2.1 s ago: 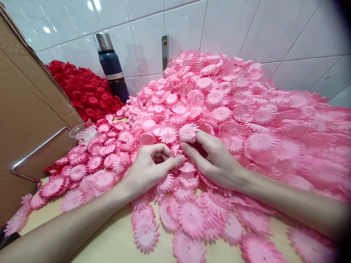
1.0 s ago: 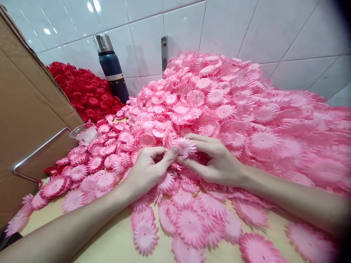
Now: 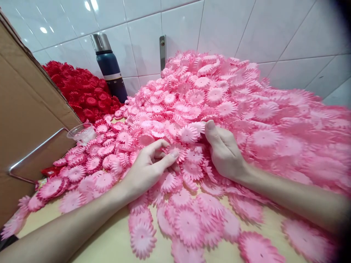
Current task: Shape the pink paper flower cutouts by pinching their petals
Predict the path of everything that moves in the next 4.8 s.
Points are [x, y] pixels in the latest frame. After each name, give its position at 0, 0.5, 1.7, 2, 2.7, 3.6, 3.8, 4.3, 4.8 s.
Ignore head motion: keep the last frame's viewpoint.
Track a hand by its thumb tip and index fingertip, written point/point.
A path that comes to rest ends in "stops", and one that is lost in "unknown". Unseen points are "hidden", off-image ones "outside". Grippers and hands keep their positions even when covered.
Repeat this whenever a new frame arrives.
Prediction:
pink flower cutout: hidden hidden hidden hidden [186, 131] [180, 143] [184, 137] hidden hidden
left hand: [183, 153]/[175, 158] [182, 153]/[167, 167] [183, 154]/[163, 169] [181, 156]/[170, 166] [185, 158]/[171, 163] [187, 164]/[172, 165] [188, 160]/[174, 167] [184, 158]/[175, 162] [183, 155]/[176, 157]
right hand: [205, 126]/[198, 146] [180, 157]/[189, 151] [180, 157]/[191, 155] [180, 159]/[177, 157] [190, 132]/[195, 131] [183, 154]/[179, 156] [185, 146]/[184, 149] [190, 130]/[192, 132] [181, 151]/[190, 146]

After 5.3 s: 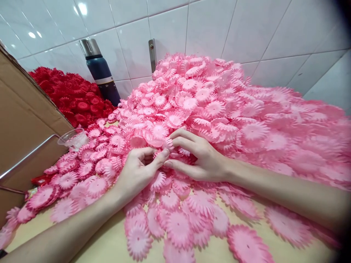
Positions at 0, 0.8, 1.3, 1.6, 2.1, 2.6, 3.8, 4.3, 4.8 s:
stack of pink flower cutouts: [164, 145] [168, 151] [167, 151] [164, 151] [163, 151] [164, 149] [167, 158] [163, 153] [162, 150]
left hand: [172, 152]/[159, 169] [177, 158]/[167, 168] [175, 155]/[167, 166] [172, 154]/[163, 160] [173, 153]/[163, 160] [171, 149]/[160, 168] [171, 153]/[162, 169] [172, 153]/[162, 161] [172, 151]/[159, 165]
right hand: [168, 164]/[167, 155] [175, 143]/[178, 146] [180, 133]/[182, 138] [181, 130]/[184, 131] [169, 156]/[175, 149] [168, 165]/[164, 158] [184, 127]/[184, 133] [167, 160]/[172, 155] [169, 158]/[166, 156]

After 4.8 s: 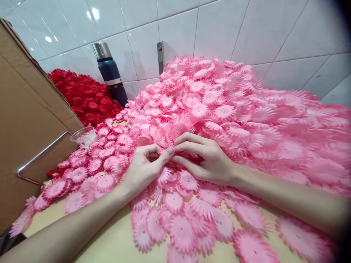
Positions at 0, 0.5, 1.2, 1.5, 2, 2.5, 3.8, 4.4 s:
stack of pink flower cutouts: [168, 150] [170, 151] [175, 149] [174, 148] [173, 152] [166, 151] [177, 149] [166, 149]
left hand: [178, 152]/[164, 164] [183, 157]/[167, 162] [182, 157]/[174, 161] [181, 154]/[171, 161] [172, 155]/[173, 158] [177, 151]/[171, 163] [179, 155]/[176, 159] [164, 154]/[160, 162]
right hand: [175, 158]/[172, 156] [178, 149]/[178, 153] [181, 141]/[182, 147] [181, 138]/[183, 144] [178, 145]/[185, 141] [178, 151]/[174, 150] [182, 138]/[183, 142] [187, 133]/[187, 137]

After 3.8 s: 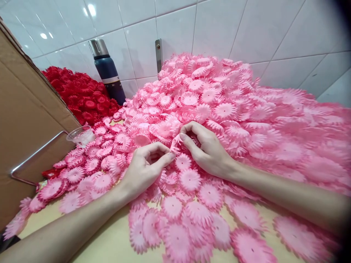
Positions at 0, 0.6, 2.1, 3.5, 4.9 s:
stack of pink flower cutouts: [174, 148] [164, 148] [166, 151] [170, 154] [152, 138]
left hand: [176, 154]/[173, 158] [161, 153]/[157, 161] [170, 149]/[164, 169] [168, 152]/[165, 142] [147, 141]/[146, 132]
right hand: [180, 137]/[181, 140] [185, 132]/[185, 135] [172, 158]/[175, 164] unknown

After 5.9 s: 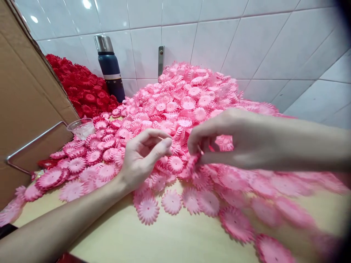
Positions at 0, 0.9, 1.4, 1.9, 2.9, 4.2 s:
stack of pink flower cutouts: [175, 146] [175, 150] [170, 144] [173, 143] [174, 142] [173, 129]
left hand: [171, 142]/[173, 139] [182, 170]/[176, 151] [181, 156]/[170, 148] [179, 158]/[177, 135] [177, 153]/[174, 133] [166, 133]/[167, 137]

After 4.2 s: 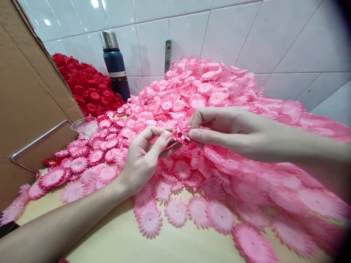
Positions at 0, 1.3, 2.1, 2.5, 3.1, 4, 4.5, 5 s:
stack of pink flower cutouts: [180, 131] [182, 139] [184, 136] [183, 142] [178, 138] hidden hidden hidden
pink flower cutout: hidden hidden hidden hidden [186, 140] [201, 142] [189, 157] [191, 150]
left hand: [172, 136]/[173, 139] [185, 157]/[181, 132] [187, 160]/[183, 133] [188, 164]/[175, 142] [174, 138]/[172, 136] [205, 226]/[215, 209] [203, 175]/[193, 175] [191, 159]/[190, 165]
right hand: [189, 142]/[201, 143] [186, 151]/[186, 153] [182, 153]/[196, 154] [182, 157]/[206, 157] [181, 140]/[208, 142] [201, 148]/[221, 150] [186, 167]/[208, 173] [188, 158]/[205, 166]

